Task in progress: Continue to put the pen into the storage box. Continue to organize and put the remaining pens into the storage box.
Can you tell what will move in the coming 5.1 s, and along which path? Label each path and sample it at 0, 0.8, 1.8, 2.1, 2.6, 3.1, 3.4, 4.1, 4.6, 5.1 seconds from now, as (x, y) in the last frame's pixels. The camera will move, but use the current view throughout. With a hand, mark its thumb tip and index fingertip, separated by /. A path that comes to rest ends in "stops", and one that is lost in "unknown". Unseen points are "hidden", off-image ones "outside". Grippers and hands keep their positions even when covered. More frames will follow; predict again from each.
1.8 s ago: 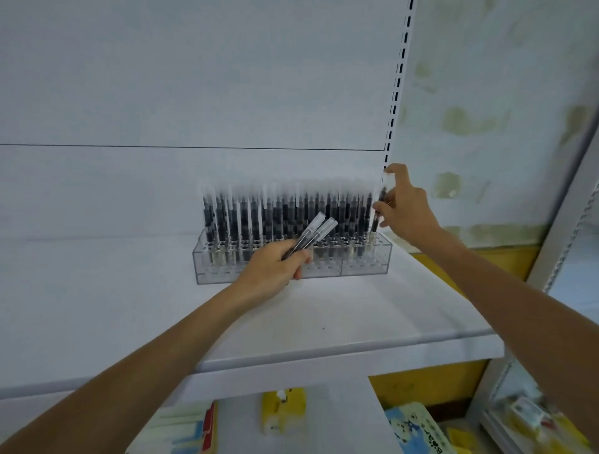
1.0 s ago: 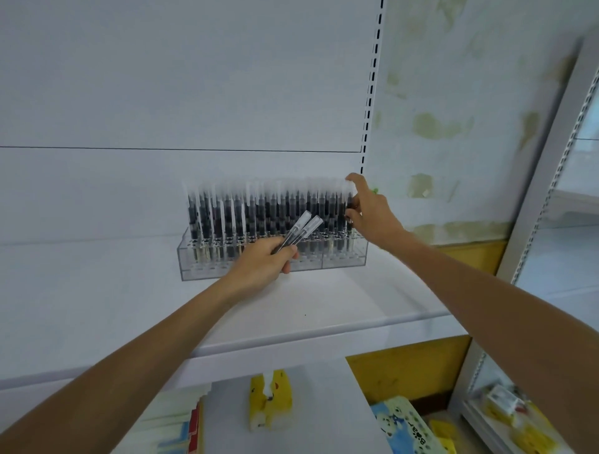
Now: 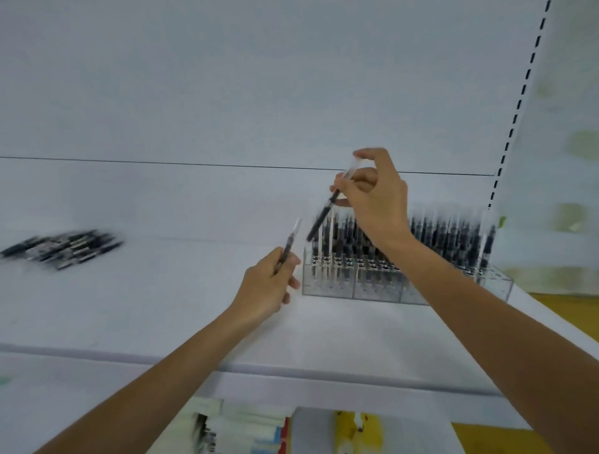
black pen with clear cap: (329, 204) (321, 228) (315, 236) (319, 235) (319, 241) hidden hidden hidden hidden hidden
black pen with clear cap: (288, 245) (284, 249) (290, 251) (290, 252) (304, 248) (351, 210) (342, 212) hidden hidden hidden
left hand: (293, 251)/(300, 260) (278, 262)/(285, 277) (286, 259)/(294, 277) (286, 261)/(294, 279) (302, 264)/(307, 276) (331, 302)/(332, 303) (326, 305)/(329, 302) (280, 292)/(284, 293) outside outside
right hand: (339, 179)/(351, 156) (317, 219)/(317, 194) (318, 224)/(314, 206) (322, 224)/(319, 201) (326, 238)/(329, 222) (357, 190)/(363, 166) (346, 195)/(348, 169) (310, 203)/(307, 189) (52, 268)/(52, 270) outside

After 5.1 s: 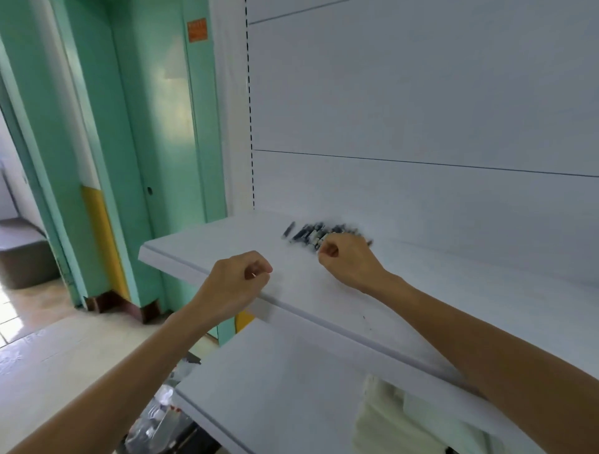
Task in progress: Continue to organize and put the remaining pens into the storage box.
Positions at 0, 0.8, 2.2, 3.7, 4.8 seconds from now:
black pen with clear cap: hidden hidden (284, 227) (596, 283) outside
black pen with clear cap: hidden hidden (253, 209) (501, 301) outside
black pen with clear cap: hidden hidden (255, 217) (504, 307) outside
left hand: (266, 271)/(272, 273) (306, 236)/(292, 221) (246, 217)/(244, 224) (504, 312)/(495, 313) outside
right hand: (322, 252)/(323, 258) (324, 215)/(325, 211) (277, 218)/(286, 225) (589, 291)/(585, 292) outside

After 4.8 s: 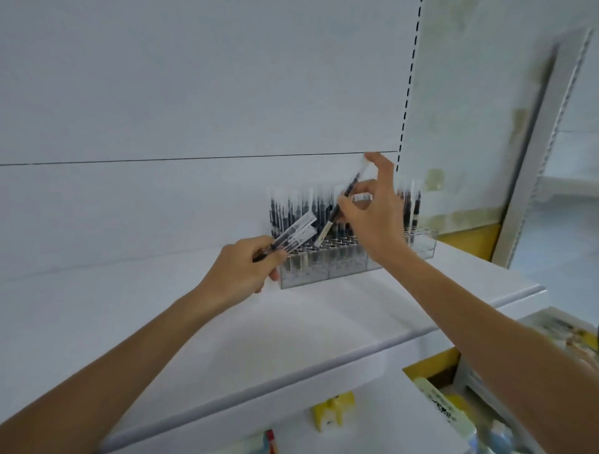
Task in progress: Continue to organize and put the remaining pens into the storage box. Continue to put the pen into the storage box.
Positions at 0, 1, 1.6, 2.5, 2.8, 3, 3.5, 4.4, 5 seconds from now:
black pen with clear cap: (285, 235) (313, 223) (333, 196) hidden hidden hidden hidden hidden hidden
black pen with clear cap: (291, 244) (322, 226) (304, 246) (346, 215) (350, 189) (335, 221) hidden hidden hidden
left hand: (283, 246)/(284, 262) (317, 230)/(328, 239) (299, 264)/(305, 280) (345, 257)/(347, 253) (350, 283)/(343, 279) (349, 285)/(343, 280) (331, 284)/(328, 280) outside outside
right hand: (342, 194)/(365, 152) (314, 224)/(316, 199) (330, 182)/(333, 150) (349, 193)/(353, 159) (350, 176)/(354, 141) (331, 210)/(327, 179) (331, 207)/(323, 172) outside outside

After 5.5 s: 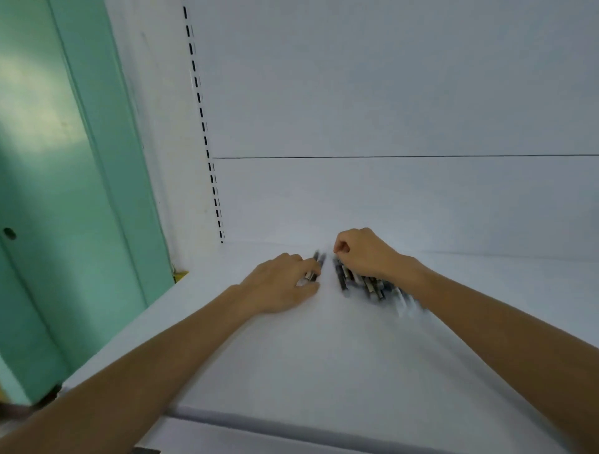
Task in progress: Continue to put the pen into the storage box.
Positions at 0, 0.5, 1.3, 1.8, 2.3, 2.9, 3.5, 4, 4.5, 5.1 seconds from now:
black pen with clear cap: (340, 273) (321, 274) outside hidden outside outside outside hidden hidden hidden
black pen with clear cap: (312, 264) (286, 273) (532, 281) hidden outside outside outside outside outside hidden
black pen with clear cap: (319, 266) (291, 276) (544, 296) hidden outside outside outside outside outside outside
left hand: (317, 282)/(319, 272) (273, 284)/(271, 279) (523, 302)/(515, 337) outside outside outside outside outside outside outside
right hand: (345, 248)/(337, 253) (321, 265)/(334, 266) outside unknown

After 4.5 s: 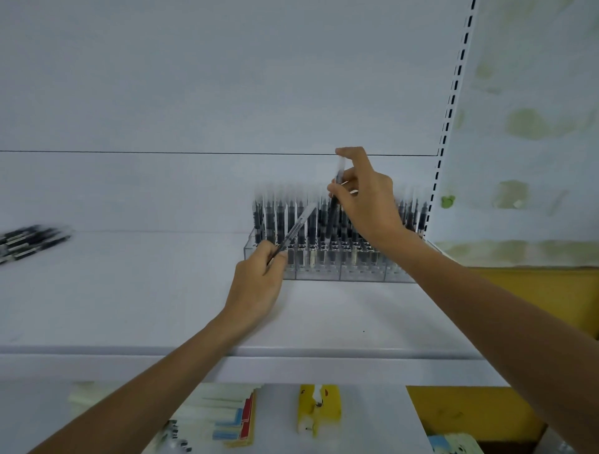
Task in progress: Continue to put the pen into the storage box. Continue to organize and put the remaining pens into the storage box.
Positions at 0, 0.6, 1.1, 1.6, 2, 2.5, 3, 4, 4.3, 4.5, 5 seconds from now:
black pen with clear cap: (291, 235) (294, 227) (353, 197) (340, 223) hidden hidden hidden hidden hidden hidden hidden
left hand: (282, 248)/(279, 265) (292, 235)/(293, 253) (330, 294)/(328, 284) (328, 292)/(328, 283) (242, 271)/(248, 261) outside outside outside outside outside outside
right hand: (332, 182)/(337, 150) (310, 202)/(321, 185) (357, 184)/(363, 145) (336, 222)/(337, 183) (276, 207)/(277, 174) outside outside outside outside outside outside

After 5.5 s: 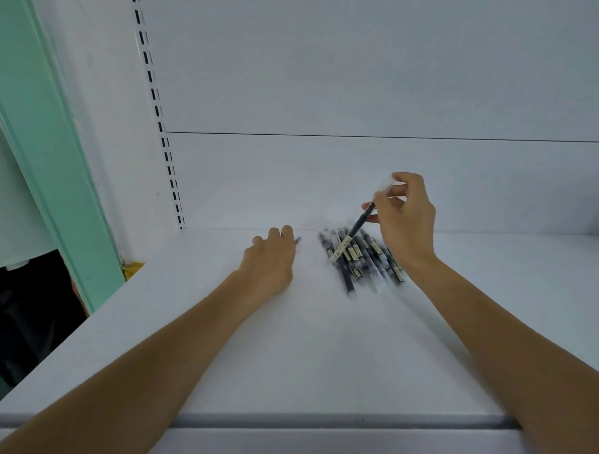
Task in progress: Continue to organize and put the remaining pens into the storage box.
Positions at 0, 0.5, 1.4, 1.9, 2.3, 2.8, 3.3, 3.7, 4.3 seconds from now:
black pen with clear cap: (361, 221) (376, 204) outside outside outside outside hidden hidden hidden
black pen with clear cap: (296, 242) (305, 210) outside outside outside outside outside outside outside
black pen with clear cap: hidden (299, 224) outside outside outside outside outside outside outside
left hand: (278, 256)/(281, 243) (294, 230)/(294, 233) outside outside outside outside outside outside outside
right hand: (382, 192)/(389, 172) (382, 180)/(402, 144) outside outside outside outside outside outside outside

